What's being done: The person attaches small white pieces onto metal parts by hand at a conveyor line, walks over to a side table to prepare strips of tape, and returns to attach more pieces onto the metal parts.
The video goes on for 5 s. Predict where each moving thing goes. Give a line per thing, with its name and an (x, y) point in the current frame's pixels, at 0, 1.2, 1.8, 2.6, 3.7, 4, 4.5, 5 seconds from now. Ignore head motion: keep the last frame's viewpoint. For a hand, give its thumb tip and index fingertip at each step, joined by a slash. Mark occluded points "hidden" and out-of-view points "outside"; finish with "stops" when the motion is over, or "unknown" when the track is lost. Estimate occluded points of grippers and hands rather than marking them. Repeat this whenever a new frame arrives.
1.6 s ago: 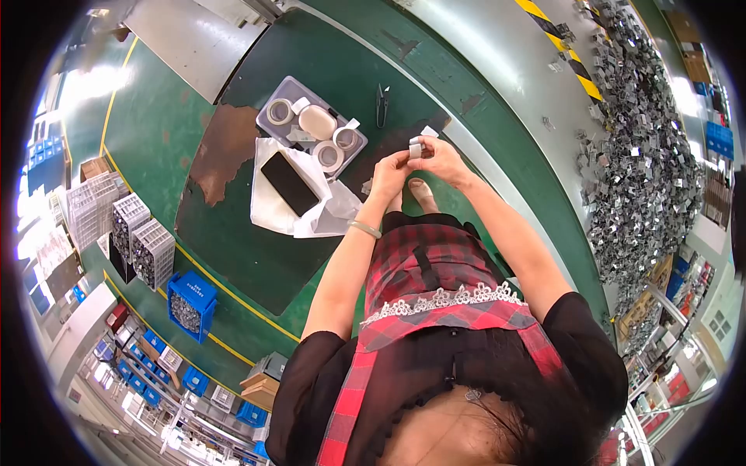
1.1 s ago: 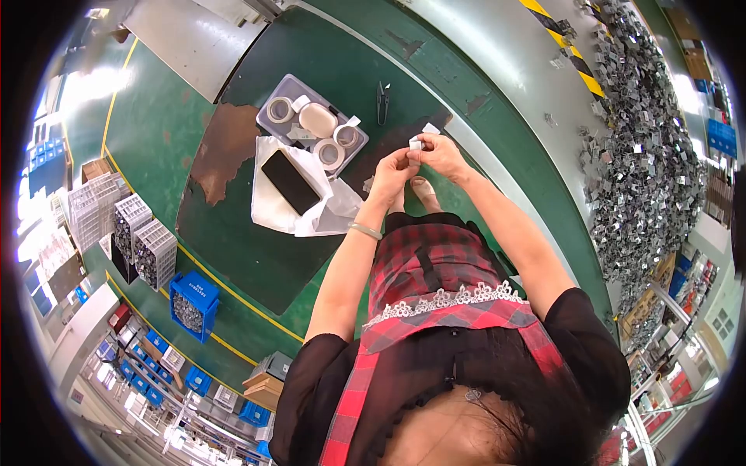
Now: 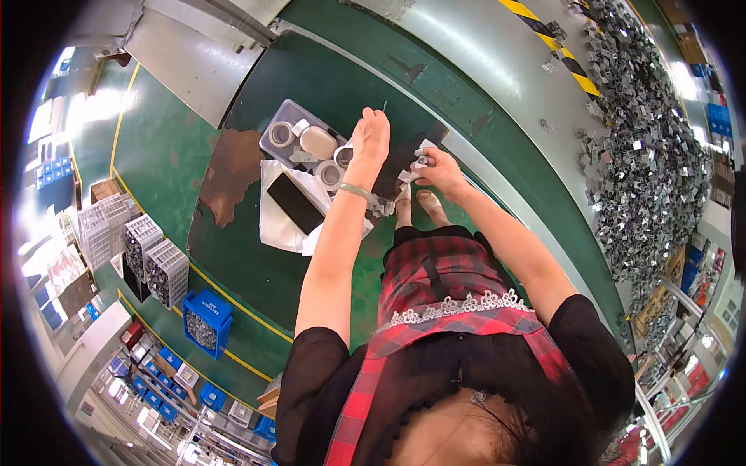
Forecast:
small black snips: (384, 110) (407, 174) (407, 176) (407, 175) hidden hidden hidden hidden
stool with pale cushion: hidden hidden hidden hidden (558, 315) (558, 315) (560, 316) (541, 298)
left hand: (375, 126)/(373, 119) (407, 184)/(405, 181) (407, 185)/(403, 183) (403, 177)/(399, 175) (614, 296)/(613, 290) (621, 331)/(621, 327) (596, 337)/(596, 333) (599, 312)/(597, 307)
right hand: (413, 165)/(413, 154) (411, 164)/(415, 166) (409, 164)/(417, 167) (412, 161)/(415, 168) (612, 288)/(617, 272) (616, 326)/(624, 312) (563, 339)/(564, 336) (559, 320)/(556, 327)

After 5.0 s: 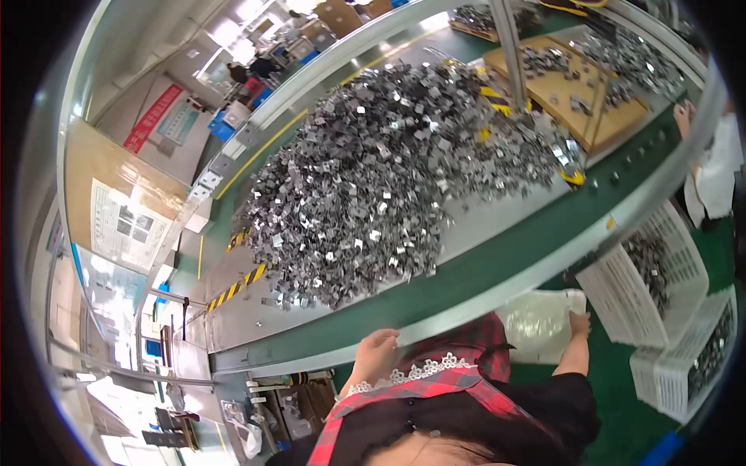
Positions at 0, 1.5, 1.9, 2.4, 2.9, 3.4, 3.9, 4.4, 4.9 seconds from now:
small metal clip: hidden hidden hidden hidden hidden (486, 211) (486, 231) (498, 244) (488, 192)
left hand: (391, 337)/(394, 334) (448, 254)/(450, 242) (464, 212)/(459, 208) (451, 241)/(447, 236) (457, 218)/(458, 208) (480, 206)/(482, 206) (482, 234)/(479, 230) (486, 257)/(480, 248) (450, 200)/(445, 187)
right hand: (567, 314)/(587, 312) (596, 294)/(599, 290) (570, 232)/(565, 229) (529, 302)/(528, 306) (521, 266)/(511, 262) (494, 214)/(485, 202) (496, 234)/(488, 228) (502, 244)/(493, 238) (488, 196)/(484, 186)

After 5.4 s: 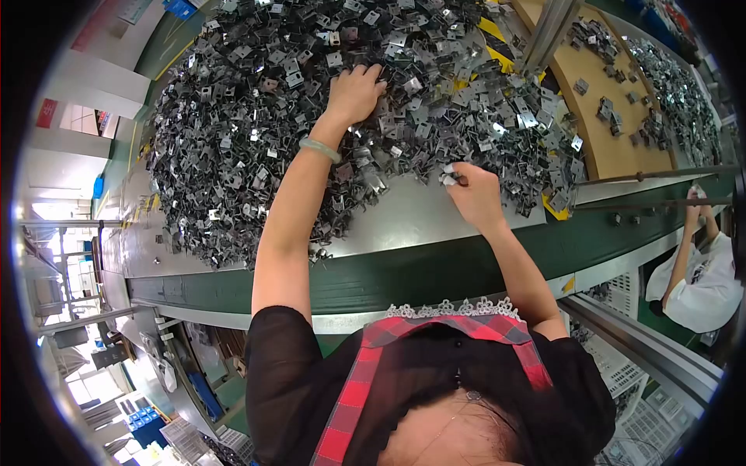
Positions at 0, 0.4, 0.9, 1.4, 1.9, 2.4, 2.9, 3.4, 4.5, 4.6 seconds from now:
small metal clip: (452, 177) (457, 177) (450, 183) (451, 203) (449, 193) (430, 238) (422, 251) (420, 265) (431, 263) (431, 263)
left hand: (380, 86)/(374, 68) (384, 132)/(390, 117) (386, 141)/(402, 126) (406, 173)/(415, 157) (401, 156)/(395, 140) (417, 239)/(429, 221) (417, 259)/(421, 241) (386, 268)/(391, 250) (361, 216)/(360, 206) (373, 204)/(370, 197)
right hand: (450, 182)/(451, 167) (451, 186)/(452, 172) (445, 190)/(446, 173) (451, 205)/(451, 190) (444, 200)/(444, 186) (437, 241)/(435, 224) (428, 251)/(429, 239) (426, 267)/(422, 256) (439, 243)/(429, 232) (438, 240)/(430, 225)

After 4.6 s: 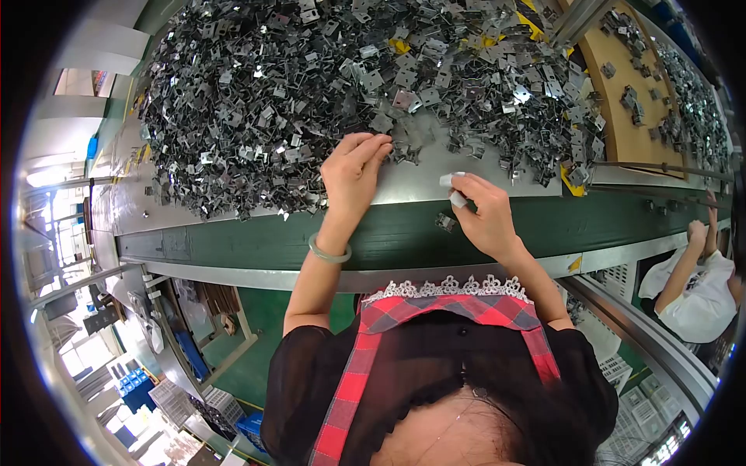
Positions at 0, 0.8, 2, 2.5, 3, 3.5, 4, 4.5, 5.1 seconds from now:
small metal clip: hidden (433, 200) (446, 179) (435, 209) (445, 211) (499, 218) stops
left hand: (387, 151)/(385, 142) (418, 185)/(428, 194) (408, 148)/(410, 138) (427, 215)/(438, 191) (441, 214)/(458, 201) (443, 164)/(440, 158) (430, 195)/(438, 192) (448, 201)/(447, 189) (423, 189)/(435, 172)
right hand: (454, 197)/(448, 180) (434, 215)/(440, 196) (448, 190)/(446, 168) (445, 213)/(445, 195) (452, 215)/(453, 199) (473, 211)/(469, 180) (456, 214)/(456, 206) (462, 205)/(460, 196) (465, 212)/(466, 206)

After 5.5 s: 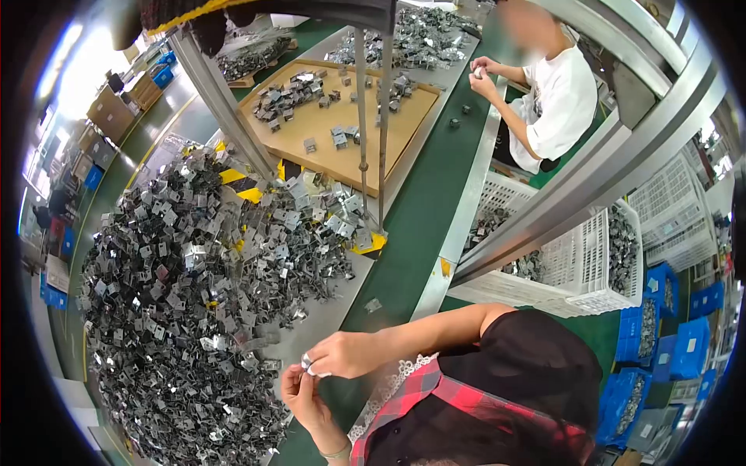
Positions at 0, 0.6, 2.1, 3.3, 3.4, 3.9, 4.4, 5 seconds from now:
small metal clip: (307, 366) (321, 331) (313, 346) hidden hidden (383, 278) stops
small metal clip: hidden hidden hidden hidden (306, 319) (321, 331) (324, 333) (345, 339)
left hand: (302, 376)/(294, 366) (273, 352)/(264, 339) (317, 350)/(305, 336) (302, 315)/(298, 310) (316, 327)/(309, 318) (324, 335)/(322, 331) (318, 335)/(320, 332) (337, 352)/(326, 342)
right hand: (324, 375)/(323, 371) (322, 335)/(311, 329) (317, 341)/(310, 329) (352, 329)/(331, 318) (342, 328)/(317, 313) (340, 339)/(324, 330) (337, 330)/(326, 325) (339, 346)/(324, 335)

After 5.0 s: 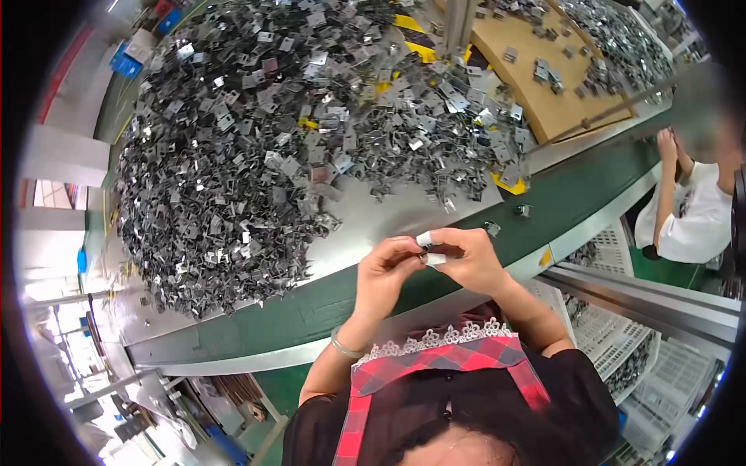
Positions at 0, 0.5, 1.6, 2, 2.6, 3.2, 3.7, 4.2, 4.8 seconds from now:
small metal clip: (424, 252) (436, 238) (483, 276) (496, 262) stops
small metal clip: hidden hidden hidden (415, 241) (430, 254) (521, 200) hidden hidden hidden
small metal clip: hidden hidden hidden hidden hidden hidden hidden (390, 236) (414, 221)
left hand: (416, 263)/(416, 247) (339, 169)/(332, 161) (409, 264)/(415, 241) (406, 256)/(410, 231) (417, 263)/(430, 246) (381, 190)/(379, 186) (360, 199)/(362, 203) (373, 228)/(385, 222) (400, 211)/(401, 201)
right hand: (426, 260)/(421, 239) (431, 245)/(427, 231) (435, 269)/(437, 249) (416, 250)/(420, 240) (433, 258)/(428, 247) (515, 220)/(524, 184) (411, 239)/(405, 212) (405, 252)/(399, 247) (423, 223)/(413, 207)

